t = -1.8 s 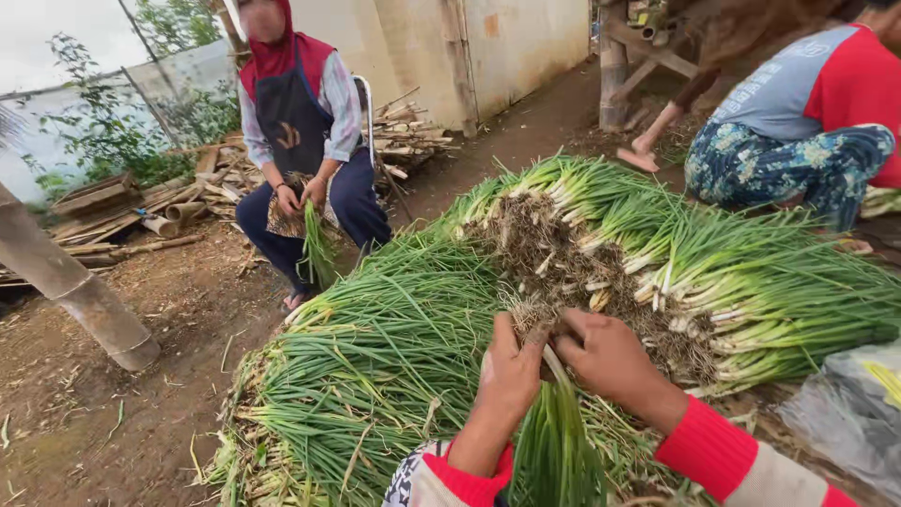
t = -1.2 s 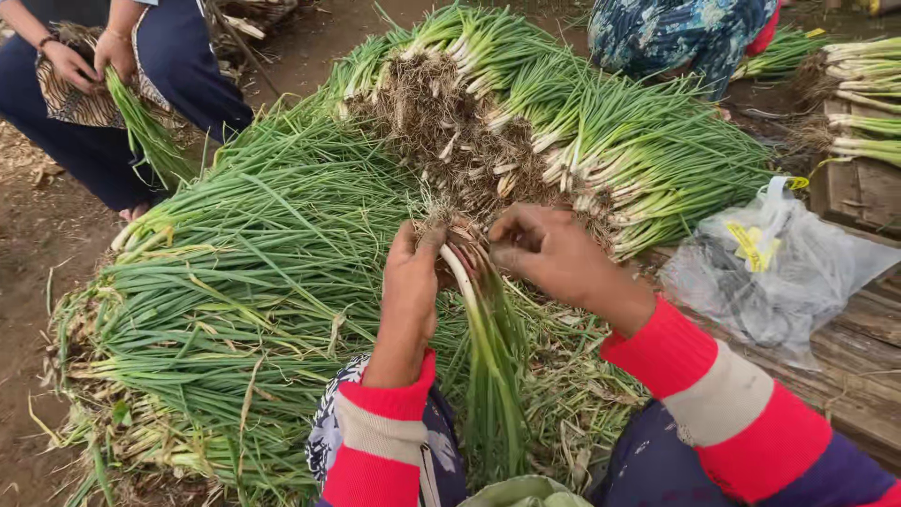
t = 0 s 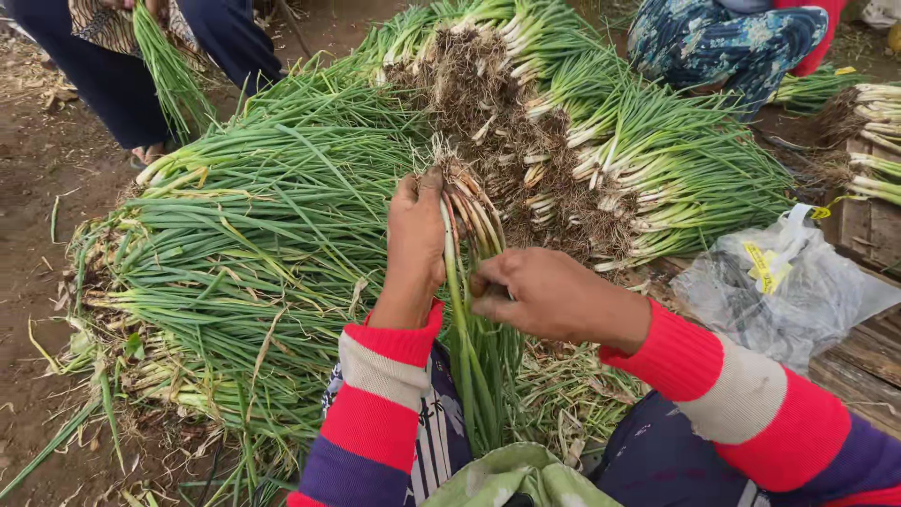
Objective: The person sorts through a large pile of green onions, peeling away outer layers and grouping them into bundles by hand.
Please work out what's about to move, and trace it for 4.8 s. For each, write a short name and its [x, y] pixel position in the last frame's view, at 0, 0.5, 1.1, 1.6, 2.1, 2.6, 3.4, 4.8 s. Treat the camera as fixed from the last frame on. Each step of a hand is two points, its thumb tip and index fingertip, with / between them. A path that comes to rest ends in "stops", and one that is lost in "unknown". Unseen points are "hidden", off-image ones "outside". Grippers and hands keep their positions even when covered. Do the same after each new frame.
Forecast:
bunch of green onions: [472, 289] [466, 304] [432, 225] [484, 243] [512, 250] [475, 252] [450, 244] [482, 298]
left hand: [436, 178]/[440, 186] [436, 177]/[440, 182] [316, 112]/[324, 132] [407, 115]/[410, 125] [459, 165]/[423, 158] [432, 165]/[412, 165] [387, 143]/[371, 160] [478, 236]/[440, 223]
right hand: [473, 310]/[478, 303] [451, 260]/[464, 261] [580, 384]/[592, 383] [504, 270]/[516, 188] [555, 241]/[527, 230] [529, 233]/[522, 222] [514, 267]/[535, 272] [486, 247]/[481, 257]

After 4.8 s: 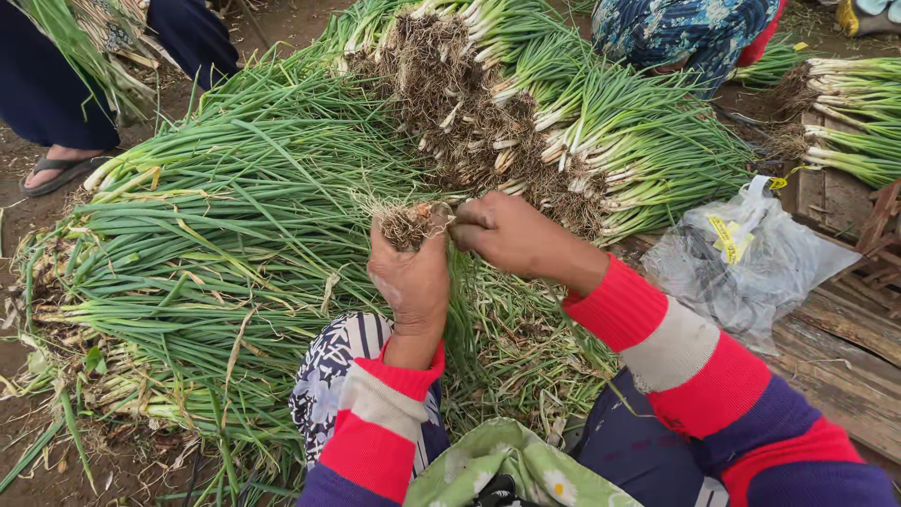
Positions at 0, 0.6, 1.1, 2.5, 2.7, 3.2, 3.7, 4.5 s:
bunch of green onions: [453, 282] [448, 247] [479, 246] [483, 280] [459, 277] [449, 272] [435, 243] [446, 236]
left hand: [445, 219]/[406, 208] [383, 150]/[385, 164] [470, 173]/[422, 159] [489, 248]/[491, 243] [466, 233]/[467, 229] [433, 216]/[438, 207] [406, 208]/[394, 215] [418, 200]/[406, 208]
right hand: [454, 230]/[451, 241] [486, 241]/[480, 176] [467, 234]/[460, 207] [463, 218]/[473, 197] [479, 243]/[486, 256] [497, 298]/[503, 304] [533, 239]/[542, 268] [494, 252]/[496, 260]

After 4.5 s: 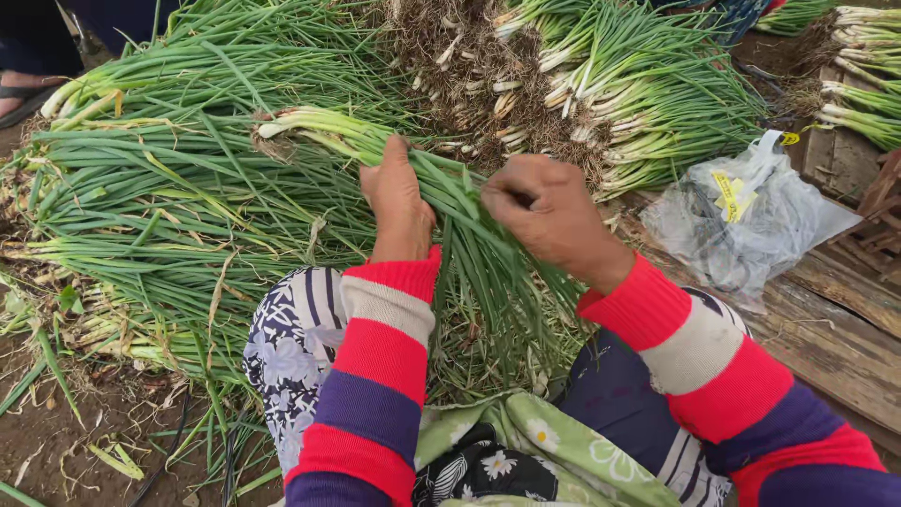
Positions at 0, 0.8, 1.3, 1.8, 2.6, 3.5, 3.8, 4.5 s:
bunch of green onions: [436, 183] [390, 155] [386, 144] [359, 127] [356, 117] [366, 199] [353, 211] [319, 213]
left hand: [407, 144]/[395, 153] [325, 119]/[328, 155] [307, 120]/[317, 158] [264, 88]/[293, 95] [385, 162]/[361, 44] [361, 175]/[335, 116] [318, 175]/[305, 108] [259, 178]/[250, 111]
right hand: [487, 200]/[488, 208] [572, 184]/[572, 214] [477, 244]/[481, 269] [533, 170]/[515, 167] [422, 216]/[425, 192] [425, 250]/[435, 259] [471, 202]/[465, 218] [497, 222]/[501, 237]

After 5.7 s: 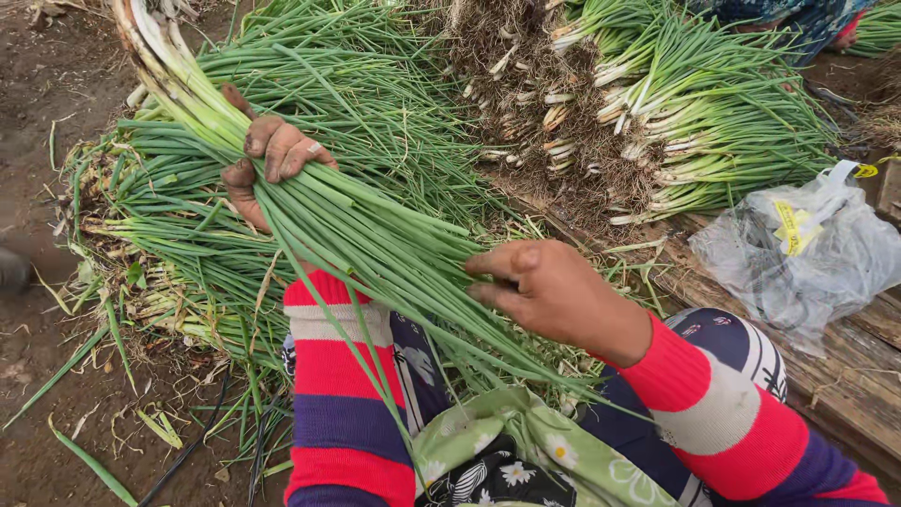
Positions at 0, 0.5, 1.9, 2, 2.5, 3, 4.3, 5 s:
bunch of green onions: [324, 211] [303, 210] [320, 178] [322, 180] [338, 180] [314, 191] [342, 198] [347, 198]
left hand: [245, 176]/[233, 101] [222, 183]/[201, 114] [214, 194]/[215, 194] [220, 196]/[223, 198] [243, 187]/[244, 188] [233, 199]/[226, 206] [271, 191]/[256, 203] [259, 199]/[248, 207]
right hand: [469, 302]/[466, 277] [632, 242]/[618, 274] [661, 287]/[637, 293] [605, 336]/[579, 353] [466, 261]/[469, 268] [515, 191]/[517, 205] [548, 142]/[549, 161] [577, 202]/[562, 196]

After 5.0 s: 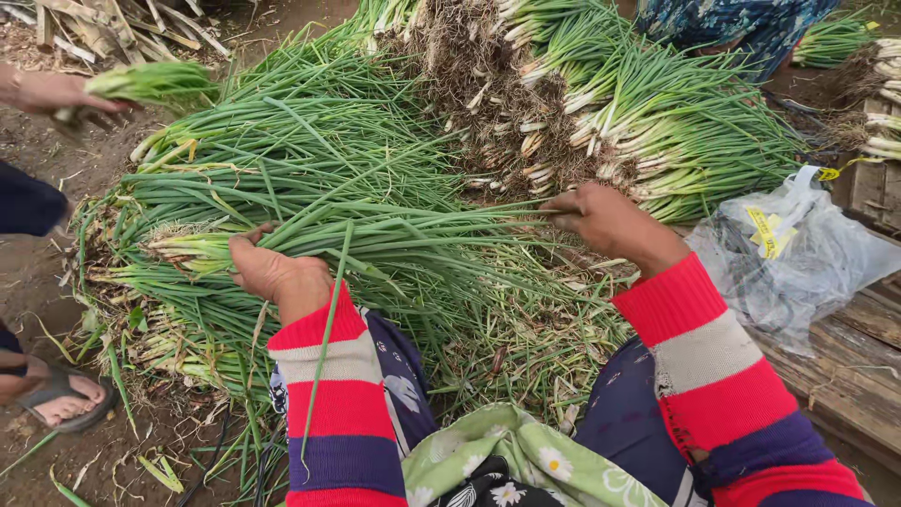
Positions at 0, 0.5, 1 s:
bunch of green onions: [338, 237] [322, 239] [520, 239]
left hand: [256, 243]/[246, 251] [292, 231]/[254, 233] [528, 301]/[490, 249]
right hand: [554, 226]/[541, 221] [630, 150]/[631, 162] [493, 215]/[503, 193]

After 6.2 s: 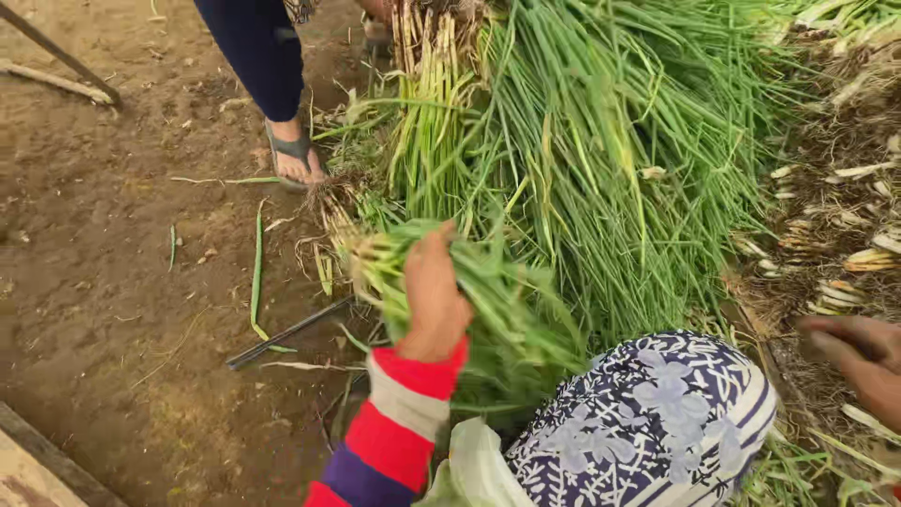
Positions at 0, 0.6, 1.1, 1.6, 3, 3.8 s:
bunch of green onions with dry skins: [472, 289] [814, 367] [809, 384] [805, 398] [755, 358] [736, 338]
left hand: [447, 238]/[456, 233] outside outside outside/[863, 247] [858, 221]/[853, 257] [840, 219]/[777, 229]
right hand: [817, 341]/[805, 323] outside/[817, 220] unknown

